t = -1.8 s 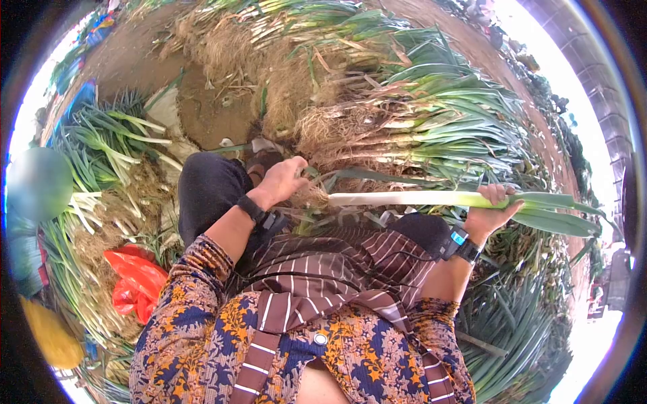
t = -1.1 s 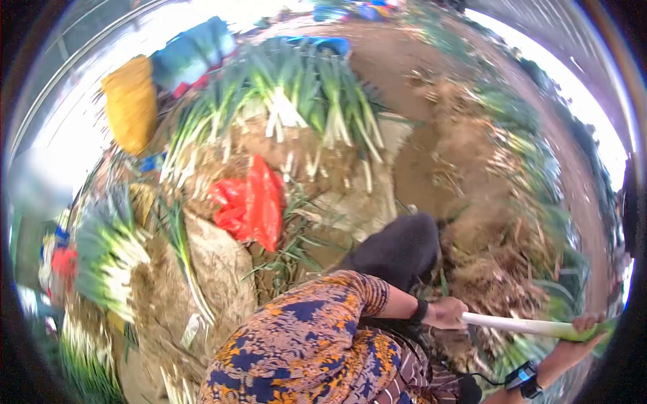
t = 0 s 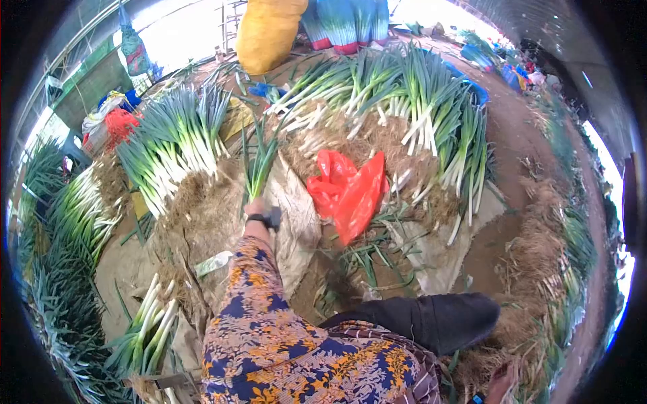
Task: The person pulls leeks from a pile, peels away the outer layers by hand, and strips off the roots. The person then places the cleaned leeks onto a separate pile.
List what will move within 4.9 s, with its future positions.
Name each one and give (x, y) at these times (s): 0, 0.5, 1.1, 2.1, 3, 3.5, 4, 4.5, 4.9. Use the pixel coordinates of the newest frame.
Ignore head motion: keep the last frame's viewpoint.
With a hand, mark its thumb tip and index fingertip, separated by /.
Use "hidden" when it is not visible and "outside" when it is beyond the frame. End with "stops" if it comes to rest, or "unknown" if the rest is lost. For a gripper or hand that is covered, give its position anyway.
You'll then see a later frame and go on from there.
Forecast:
left hand: (264, 202)/(262, 203) (460, 260)/(463, 259) outside outside outside outside outside outside outside
right hand: (513, 363)/(513, 359) outside outside outside outside outside outside (418, 393)/(420, 391) outside

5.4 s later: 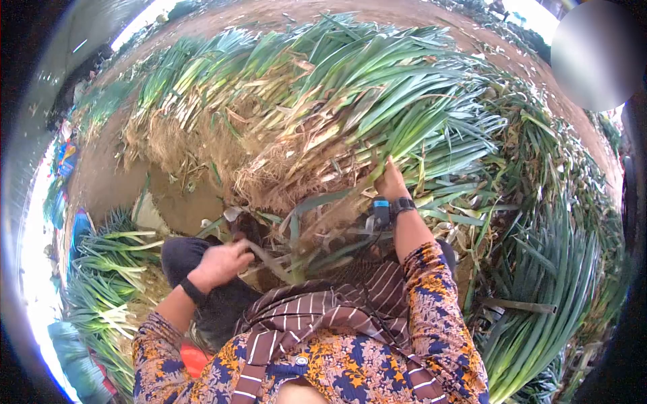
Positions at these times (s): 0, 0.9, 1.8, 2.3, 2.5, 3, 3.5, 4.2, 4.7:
leek with green leaves: (380, 171) (353, 182) (350, 187) (371, 172) (374, 172) (404, 164) (388, 149) (263, 139) (205, 196)
left hand: (248, 262)/(247, 256) (329, 204)/(326, 208) (310, 183)/(312, 190) (285, 223)/(274, 214) (272, 224)/(266, 220) (249, 247)/(247, 220) (335, 208)/(336, 197) (265, 186)/(265, 193) (158, 266)/(156, 257)
right hand: (390, 155)/(378, 157) (345, 182)/(343, 188) (353, 180)/(348, 181) (385, 160)/(380, 162) (398, 157)/(393, 157) (426, 154)/(423, 146) (397, 144)/(385, 130) (349, 166)/(351, 169) (249, 146)/(245, 155)

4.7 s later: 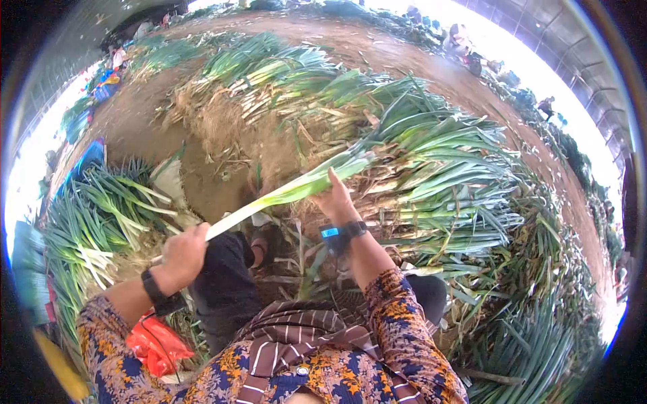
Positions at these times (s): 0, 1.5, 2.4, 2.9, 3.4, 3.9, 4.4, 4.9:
leek with green leaves: (278, 197) (182, 229) (102, 196) hidden hidden hidden hidden hidden
leek with green leaves: hidden hidden hidden (404, 195) (423, 220) (415, 221) (415, 211) (423, 206)
left hand: (202, 241)/(205, 232) (103, 255)/(103, 249) (124, 196)/(125, 196) (317, 189)/(319, 189) (358, 258)/(356, 252) (360, 249)/(351, 249) (352, 230)/(359, 232) (348, 229)/(351, 239)
right hand: (329, 171)/(319, 176) (272, 187)/(258, 201) (301, 200)/(303, 205) (401, 194)/(411, 200) (411, 226)/(421, 221) (409, 229)/(414, 221) (360, 243)/(362, 238) (416, 217)/(415, 215)

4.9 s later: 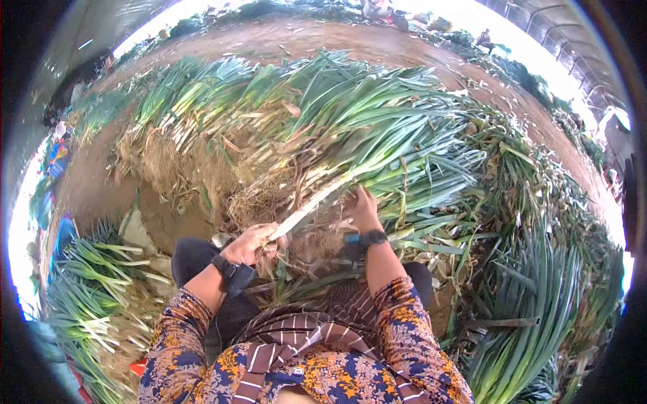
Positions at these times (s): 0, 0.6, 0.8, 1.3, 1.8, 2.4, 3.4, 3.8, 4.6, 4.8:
leek with green leaves: (352, 176) (350, 183) (349, 183) (349, 184) (354, 182) (361, 197) (350, 209) (349, 211) stops
left hand: (275, 225)/(282, 233) (290, 244)/(294, 247) (289, 246)/(293, 249) (285, 241)/(291, 247) (283, 237)/(287, 241) (291, 257)/(287, 247) (287, 260)/(288, 254) (287, 261)/(289, 254) (287, 266)/(290, 252) (289, 269)/(291, 254)
right hand: (354, 189)/(353, 187) (350, 185)/(352, 186) (350, 184)/(348, 187) (331, 215)/(328, 212) (335, 314)/(324, 301) (359, 195)/(359, 199) (355, 208)/(354, 207) (352, 209)/(351, 213) (359, 213)/(365, 215) (345, 215)/(355, 219)

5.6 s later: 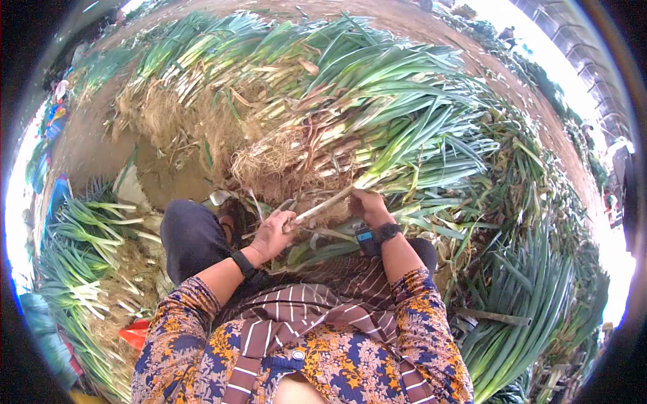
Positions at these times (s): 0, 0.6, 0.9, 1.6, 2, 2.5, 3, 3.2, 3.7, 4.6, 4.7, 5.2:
leek with green leaves: (358, 185) (362, 178) (356, 183) (359, 184) (359, 181) (355, 186) (355, 186) (362, 179) (354, 186) (350, 184) (348, 179) (349, 164)
left hand: (294, 232)/(294, 214) (293, 231)/(293, 214) (291, 228)/(290, 214) (290, 230)/(299, 222) (292, 229)/(293, 214) (289, 230)/(287, 211) (292, 231)/(295, 211) (295, 233)/(295, 221) (289, 231)/(290, 224) (295, 228)/(286, 217) (300, 223)/(295, 207) (267, 235)/(275, 249)
right hand: (353, 187)/(352, 191) (358, 183)/(359, 177) (364, 204)/(366, 205) (355, 189)/(353, 189) (354, 185)/(351, 187) (354, 188)/(350, 192) (327, 194)/(327, 198) (315, 229)/(314, 228) (355, 171)/(347, 181) (343, 172)/(343, 179) (341, 171)/(337, 177) (354, 160)/(341, 158)

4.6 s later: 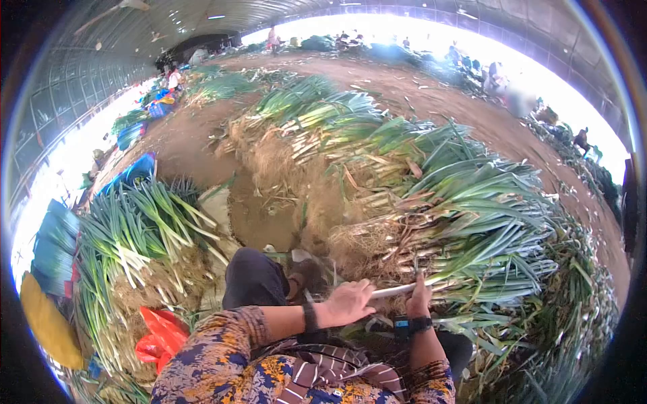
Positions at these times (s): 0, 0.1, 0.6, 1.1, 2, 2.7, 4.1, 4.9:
leek with green leaves: (427, 283) (426, 278) (431, 266) (419, 276) (176, 192) hidden hidden hidden
left hand: (374, 305)/(370, 294) (376, 303)/(377, 288) (350, 303)/(350, 316) (331, 313)/(325, 312) (210, 282)/(212, 289) (273, 208)/(274, 211) (396, 298)/(402, 282) (385, 307)/(383, 300)
right hand: (422, 272)/(419, 278) (421, 270)/(415, 275) (435, 264)/(425, 260) (411, 271)/(407, 266) (183, 217)/(185, 205) (427, 276)/(431, 278) (423, 264)/(416, 271) (449, 265)/(447, 268)

